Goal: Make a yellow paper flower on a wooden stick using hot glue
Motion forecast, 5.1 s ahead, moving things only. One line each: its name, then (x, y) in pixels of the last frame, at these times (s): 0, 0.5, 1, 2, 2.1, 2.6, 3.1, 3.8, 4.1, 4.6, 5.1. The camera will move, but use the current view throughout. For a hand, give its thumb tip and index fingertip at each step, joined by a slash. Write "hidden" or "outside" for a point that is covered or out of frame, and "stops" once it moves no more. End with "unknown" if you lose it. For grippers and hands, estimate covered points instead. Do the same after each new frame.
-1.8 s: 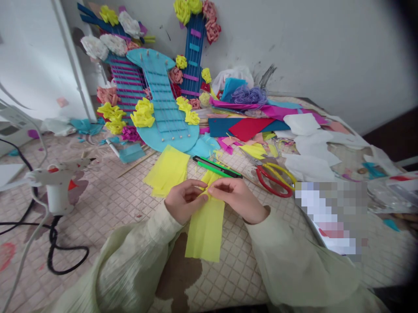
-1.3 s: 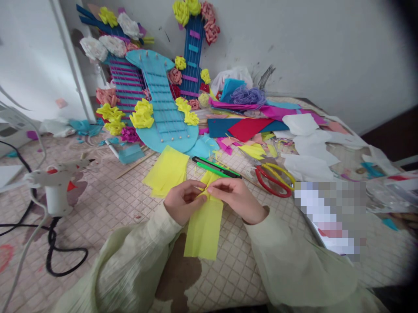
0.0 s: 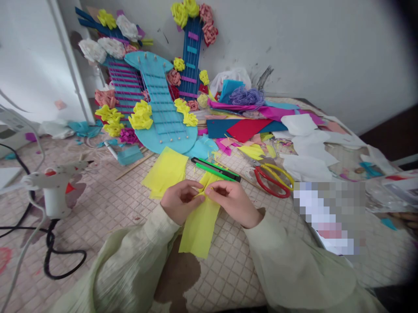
yellow crepe paper piece: (200, 223) (199, 224) (199, 221) (198, 220) (199, 221) (206, 209) (202, 205) (206, 215) (201, 212) (203, 215) (200, 210)
left hand: (206, 198)/(203, 189) (205, 197)/(203, 188) (207, 198)/(205, 189) (204, 194)/(203, 199) (204, 193)/(203, 199) (197, 184)/(196, 190) (200, 194)/(198, 199) (206, 198)/(198, 203) (201, 188)/(196, 192) (207, 192)/(205, 193) (205, 192)/(203, 193)
right hand: (207, 191)/(204, 196) (207, 192)/(204, 195) (206, 192)/(204, 196) (206, 192)/(204, 196) (206, 192)/(204, 195) (214, 183)/(213, 184) (215, 193)/(210, 174) (206, 199)/(205, 196) (208, 192)/(208, 192) (212, 188)/(211, 187) (211, 195)/(204, 192)

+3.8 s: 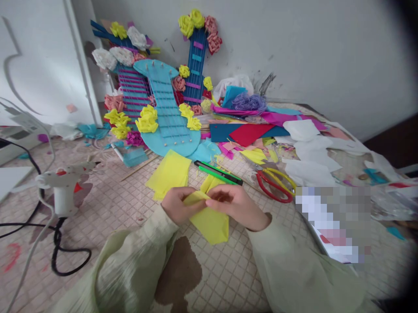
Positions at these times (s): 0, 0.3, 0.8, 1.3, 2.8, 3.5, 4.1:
yellow crepe paper piece: (209, 217) (204, 214) (206, 217) (203, 212) (203, 215) (203, 214) (204, 204)
left hand: (209, 201)/(200, 206) (204, 190)/(199, 194) (210, 195)/(208, 196) (208, 194)/(206, 196) (212, 204)/(210, 202) (206, 193)/(206, 202) (191, 180)/(200, 185)
right hand: (209, 202)/(208, 199) (211, 194)/(211, 195) (215, 191)/(214, 190) (214, 197)/(207, 194) (211, 194)/(208, 194) (214, 190)/(211, 191) (216, 188)/(213, 188)

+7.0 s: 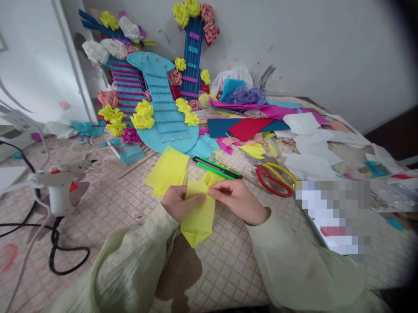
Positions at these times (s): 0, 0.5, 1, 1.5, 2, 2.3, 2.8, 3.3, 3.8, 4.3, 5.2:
yellow crepe paper piece: (198, 214) (201, 214) (207, 216) stops
left hand: (206, 195)/(201, 204) (210, 197)/(206, 204) (203, 191)/(201, 190) (206, 191)/(204, 193) (207, 196)/(201, 188) (208, 197)/(203, 189) stops
right hand: (210, 192)/(207, 195) (210, 193)/(206, 193) (210, 193)/(208, 194) (211, 191)/(209, 192) (211, 191)/(209, 191) (209, 197)/(207, 191) (210, 191)/(208, 185) stops

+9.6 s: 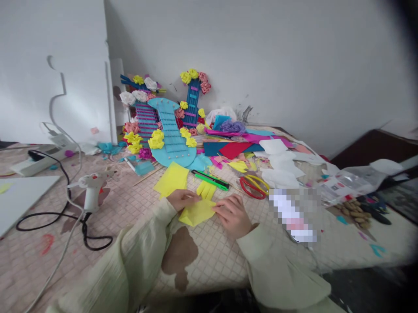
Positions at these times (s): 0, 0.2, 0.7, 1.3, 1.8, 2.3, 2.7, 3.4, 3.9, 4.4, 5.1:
yellow crepe paper piece: (197, 212) (196, 222) (196, 230) (197, 231) (197, 229) stops
left hand: (199, 199)/(200, 198) (181, 206)/(182, 201) (181, 243)/(185, 235) (183, 246)/(186, 243) (185, 244)/(186, 241) (184, 241)/(183, 241) (184, 241)/(182, 242) (186, 237)/(182, 241) stops
right hand: (219, 210)/(211, 212) (217, 222)/(210, 222) (218, 232)/(211, 233) (215, 235)/(212, 236) (213, 234)/(213, 235) (214, 232)/(213, 235) stops

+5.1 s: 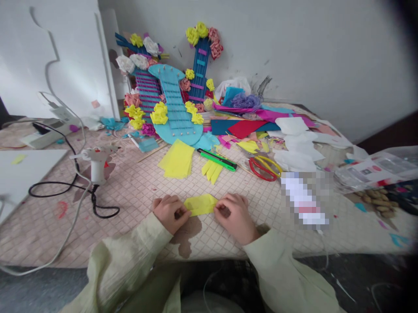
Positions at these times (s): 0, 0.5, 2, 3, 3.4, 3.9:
yellow crepe paper piece: (201, 205) (200, 205) (202, 205) (200, 207) (212, 200) (203, 211)
left hand: (190, 212)/(183, 216) (190, 212)/(183, 216) (188, 213)/(180, 216) (191, 214)/(192, 190) (207, 195)/(207, 190) (202, 187)/(205, 180)
right hand: (218, 209)/(218, 212) (218, 210)/(218, 212) (225, 214)/(216, 217) (206, 208)/(197, 195) (223, 194)/(218, 185) (223, 200)/(218, 202)

